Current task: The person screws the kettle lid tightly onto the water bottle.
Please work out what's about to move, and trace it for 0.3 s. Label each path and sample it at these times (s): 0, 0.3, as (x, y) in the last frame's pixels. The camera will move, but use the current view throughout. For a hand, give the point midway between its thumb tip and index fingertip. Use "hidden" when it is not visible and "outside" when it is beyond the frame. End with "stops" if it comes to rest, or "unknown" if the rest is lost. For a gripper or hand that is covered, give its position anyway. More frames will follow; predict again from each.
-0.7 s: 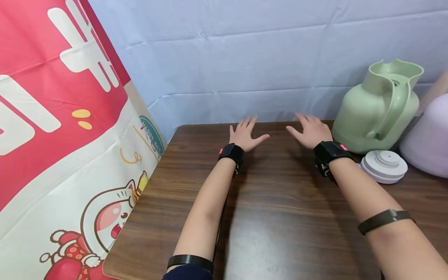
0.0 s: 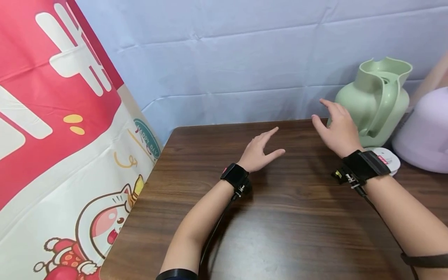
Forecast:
left hand: (286, 139) (300, 153)
right hand: (322, 107) (345, 97)

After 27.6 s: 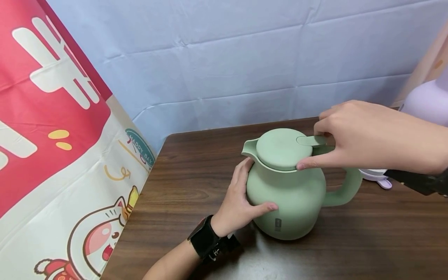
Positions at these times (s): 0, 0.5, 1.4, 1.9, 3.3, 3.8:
green thermos kettle: hidden (287, 190) (287, 189) (287, 186) (274, 136) (269, 120)
green and white kettle lid: hidden (284, 148) (285, 150) (284, 148) (272, 99) (266, 86)

